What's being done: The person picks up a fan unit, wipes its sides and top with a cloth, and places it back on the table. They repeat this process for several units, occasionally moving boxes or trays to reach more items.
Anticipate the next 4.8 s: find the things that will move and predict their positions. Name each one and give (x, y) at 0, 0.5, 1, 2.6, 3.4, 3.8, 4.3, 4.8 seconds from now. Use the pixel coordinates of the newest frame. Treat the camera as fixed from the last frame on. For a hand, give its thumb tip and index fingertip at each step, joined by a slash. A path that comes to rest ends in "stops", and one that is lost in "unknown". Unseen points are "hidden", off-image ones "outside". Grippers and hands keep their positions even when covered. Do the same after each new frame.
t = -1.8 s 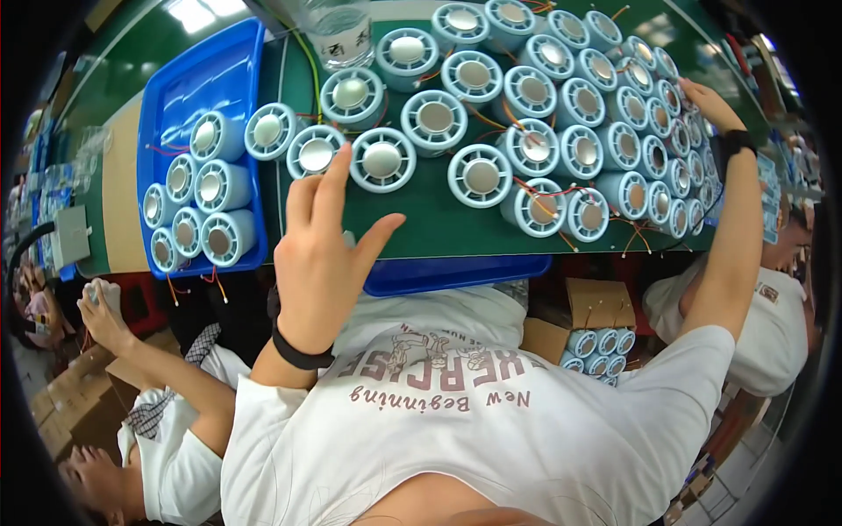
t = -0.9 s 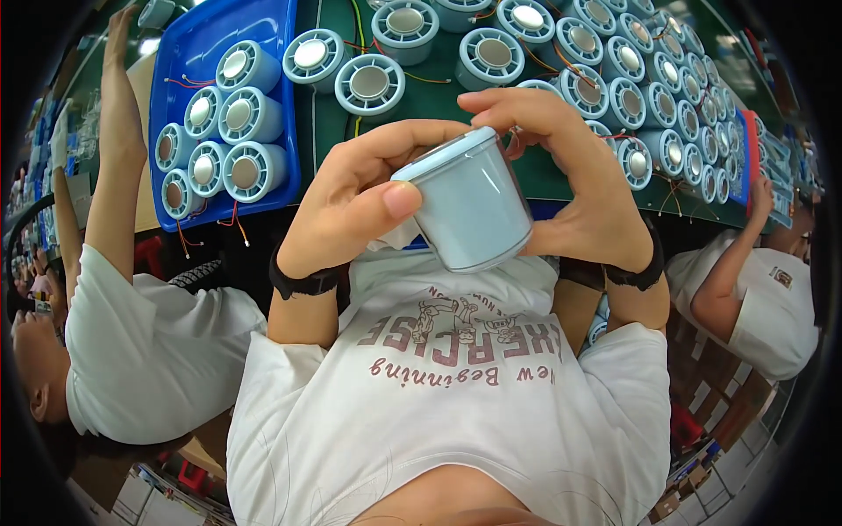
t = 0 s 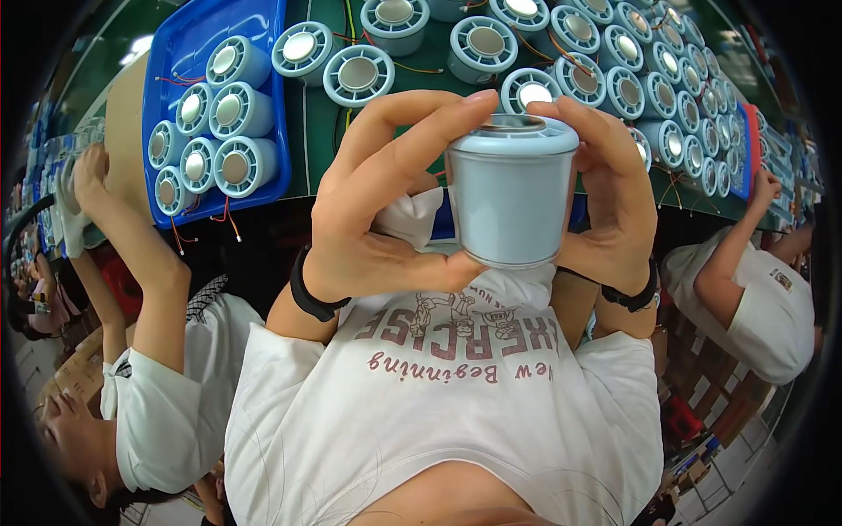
light blue fan unit: (510, 191) (514, 207) (538, 208) (537, 237) (490, 131) (465, 105) (454, 96) (454, 96)
light blue fan unit: (358, 76) (358, 76) (358, 76) (358, 76) (358, 76) (369, 86) (420, 158) (478, 183)
white cloth: (410, 218) (422, 240) (430, 204) (455, 229) hidden hidden (359, 222) (389, 202)
left hand: (474, 252)/(462, 84) (506, 283)/(320, 8) (495, 234)/(496, 108) (523, 253)/(529, 146) (412, 145)/(374, 66) (386, 108)/(342, 55) (389, 146)/(400, 67) (471, 243)/(438, 87)
right hand: (516, 230)/(549, 105) (485, 240)/(500, 121) (515, 296)/(642, 86) (731, 239)/(595, 72) (469, 212)/(475, 91) (474, 150)/(473, 60) (480, 199)/(472, 27) (490, 229)/(501, 89)

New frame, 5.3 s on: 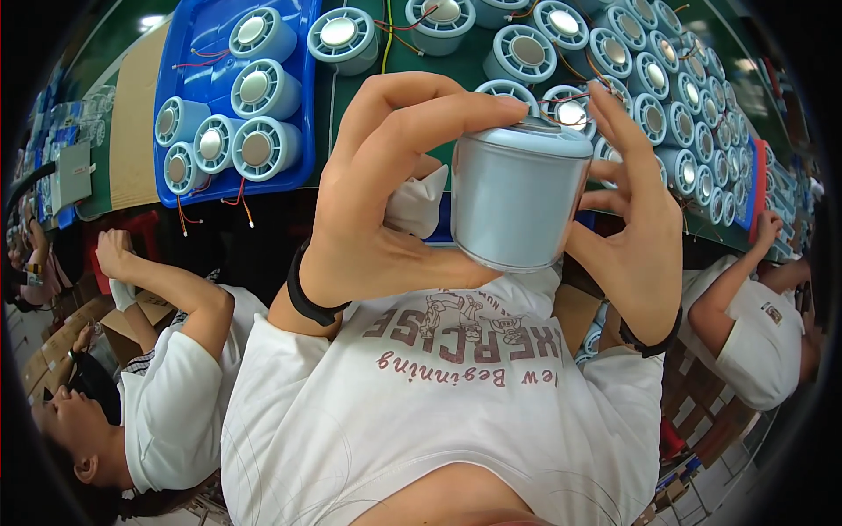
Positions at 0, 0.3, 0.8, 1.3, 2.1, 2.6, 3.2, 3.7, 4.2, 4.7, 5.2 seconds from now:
light blue fan unit: (518, 195) (521, 204) (547, 209) (433, 108) (425, 121) stops
light blue fan unit: (439, 20) (439, 20) (439, 20) (439, 20) (446, 29) (411, 101) (438, 139) (447, 172) (408, 80) outside outside
white cloth: (416, 204) (424, 218) (416, 223) (398, 151) (367, 155) (337, 161) (342, 181) (350, 199) (338, 171) (322, 182) (405, 218)
left hand: (503, 251)/(494, 96) (517, 267)/(505, 80) (493, 266)/(486, 130) (416, 159)/(435, 138) (408, 128)/(380, 36) (431, 161)/(335, 33) (440, 195)/(361, 59) (465, 221)/(393, 58) (387, 140)/(349, 62) (358, 136)/(334, 92) (386, 211)/(386, 202)
right hand: (545, 224)/(586, 99) (521, 251)/(564, 121) (520, 250)/(545, 108) (452, 29)/(415, 1) (484, 60)/outside (498, 139)/(417, 13) (507, 188)/(456, 38) (502, 239)/(461, 61) (446, 132)/(365, 10) outside unknown

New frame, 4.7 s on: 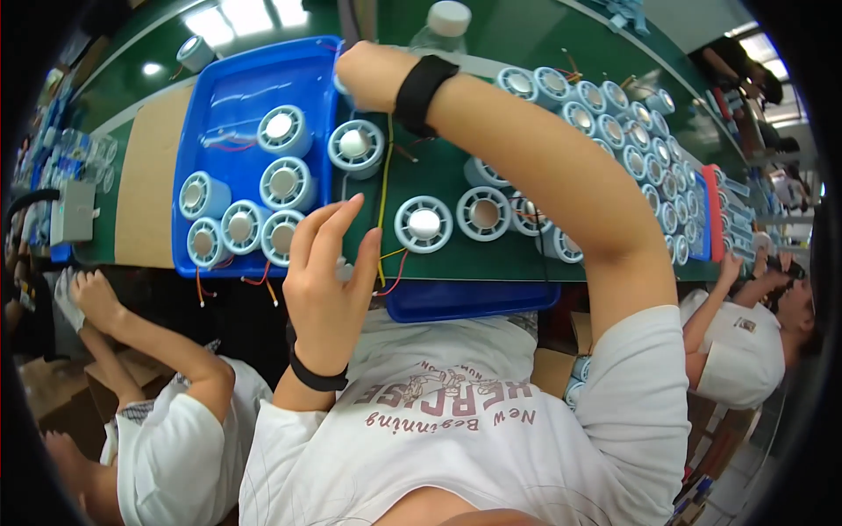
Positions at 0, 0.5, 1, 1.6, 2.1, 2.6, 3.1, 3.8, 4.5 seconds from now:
light blue fan unit: hidden (672, 106) (677, 106) (714, 122) (695, 137) hidden hidden hidden hidden
light blue fan unit: hidden hidden hidden hidden hidden hidden hidden outside (603, 264)
white cloth: (345, 270) (403, 299) hidden hidden hidden hidden hidden (397, 293) (534, 308)
left hand: (372, 234)/(356, 198) (387, 294)/(387, 287) (244, 160)/(248, 151) (352, 296)/(348, 289) (344, 291)/(340, 282) (365, 293)/(366, 293) (383, 287)/(388, 282) (400, 298)/(406, 301) (579, 305)/(566, 216)
right hand: (355, 93)/(354, 82) (695, 82)/(690, 61) (676, 122)/(673, 101) (708, 106)/(706, 143) (684, 119)/(696, 147) (662, 81)/(668, 79) outside (526, 1)/outside (639, 319)/(607, 204)

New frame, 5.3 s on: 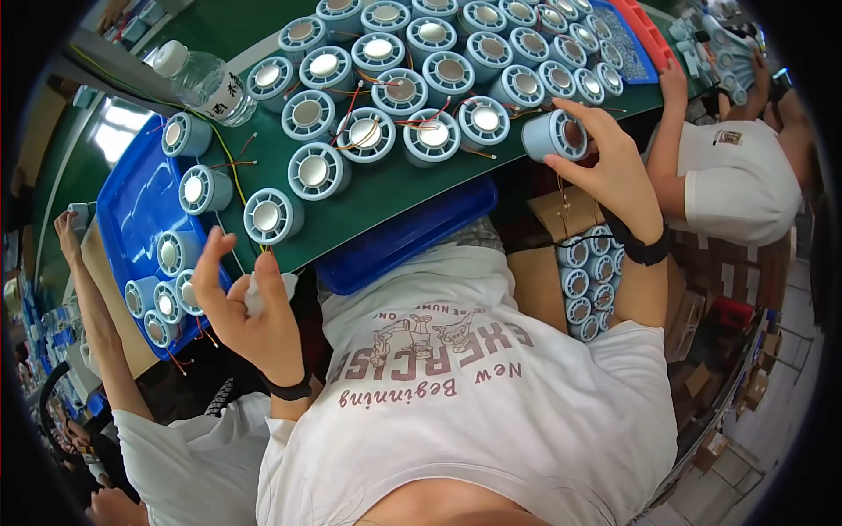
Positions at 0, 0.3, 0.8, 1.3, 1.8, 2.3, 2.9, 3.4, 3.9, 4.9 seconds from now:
light blue fan unit: (271, 216) (271, 216) (264, 266) (257, 316) (351, 266) (345, 287) (297, 252) (276, 225) (249, 235) (249, 235)
light blue fan unit: (204, 189) (204, 189) (204, 189) (204, 189) (204, 189) (204, 189) (204, 189) (204, 189) (193, 208) (303, 258)
light blue fan unit: (555, 137) (539, 133) (247, 156) (264, 154) stops
white cloth: (263, 289) (267, 271) (293, 319) (291, 325) (289, 332) (292, 318) (295, 304) (265, 302) (240, 300) (273, 315)
left hand: (284, 252)/(235, 224) (296, 237)/(224, 219) (266, 277)/(247, 249) (223, 364)/(256, 261) (364, 317)/(250, 240) (385, 299)/(306, 230) (353, 300)/(260, 213) (316, 242)/(254, 209) (268, 260)/(183, 252) (333, 290)/(224, 230)
right hand: (551, 162)/(557, 104) (537, 155)/(544, 97) (273, 164)/(236, 126) (304, 270)/(209, 230) (383, 293)/(323, 197) (361, 337)/(276, 175) (344, 310)/(247, 163) (242, 220)/(174, 194) (199, 225)/(170, 185) (365, 340)/(245, 165)

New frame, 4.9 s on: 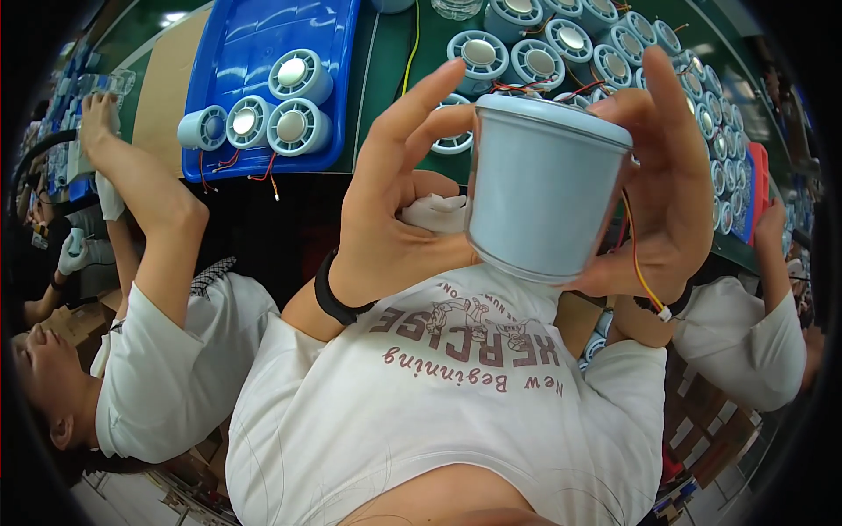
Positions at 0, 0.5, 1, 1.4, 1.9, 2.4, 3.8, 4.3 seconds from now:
light blue fan unit: (546, 188) (556, 205) (549, 214) (503, 152) (417, 49) (416, 57) stops
light blue fan unit: hidden hidden hidden hidden outside outside (576, 90) outside
white cloth: (434, 213) (437, 230) (431, 232) hidden hidden hidden (458, 221) (410, 178)
left hand: (509, 231)/(460, 92) (505, 273)/(503, 118) (511, 269)/(497, 140) (463, 218)/(484, 177) (400, 88)/(416, 45) (395, 111)/(418, 77) (476, 124)/(513, 114) (428, 112)/(444, 87)
right hand: (532, 299)/(597, 77) (547, 283)/(585, 117) (549, 310)/(556, 134) (504, 227)/(472, 81) outside outside (622, 133)/(564, 3) outside

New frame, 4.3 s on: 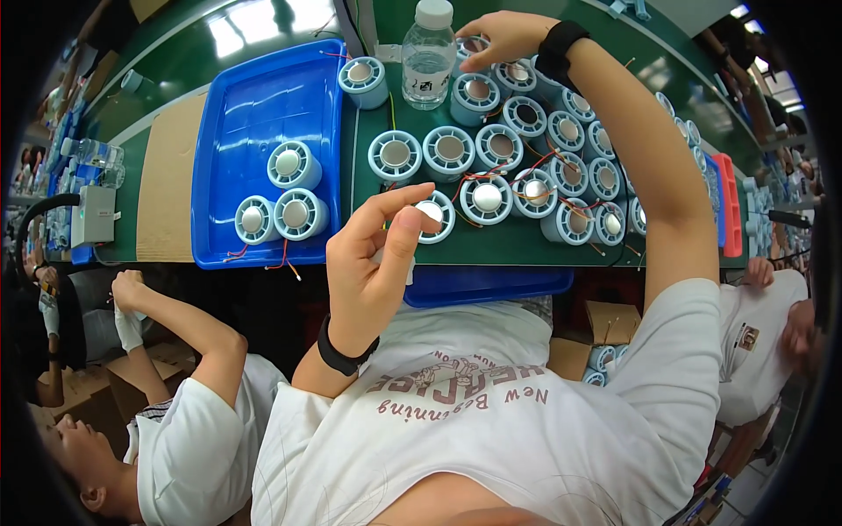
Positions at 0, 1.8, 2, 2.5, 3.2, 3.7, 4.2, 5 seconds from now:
light blue fan unit: hidden (484, 253) (496, 274) (472, 233) (557, 308) (533, 292) (541, 277) hidden
white cloth: (405, 270) (429, 281) (445, 289) (478, 306) (590, 331) (546, 302) (555, 280) (556, 281)
left hand: (414, 216)/(424, 189) (484, 291)/(451, 191) (509, 315)/(494, 206) (451, 244)/(497, 185) (559, 299)/(570, 277) (551, 276)/(551, 286) (549, 253)/(555, 262) (552, 253)/(563, 261)
right hand: (466, 63)/(466, 40) (515, 343)/(503, 182) (500, 360)/(521, 180) (513, 322)/(575, 234) (597, 334)/(604, 316) (547, 300)/(547, 291) (556, 270)/(549, 262) (562, 277)/(552, 271)

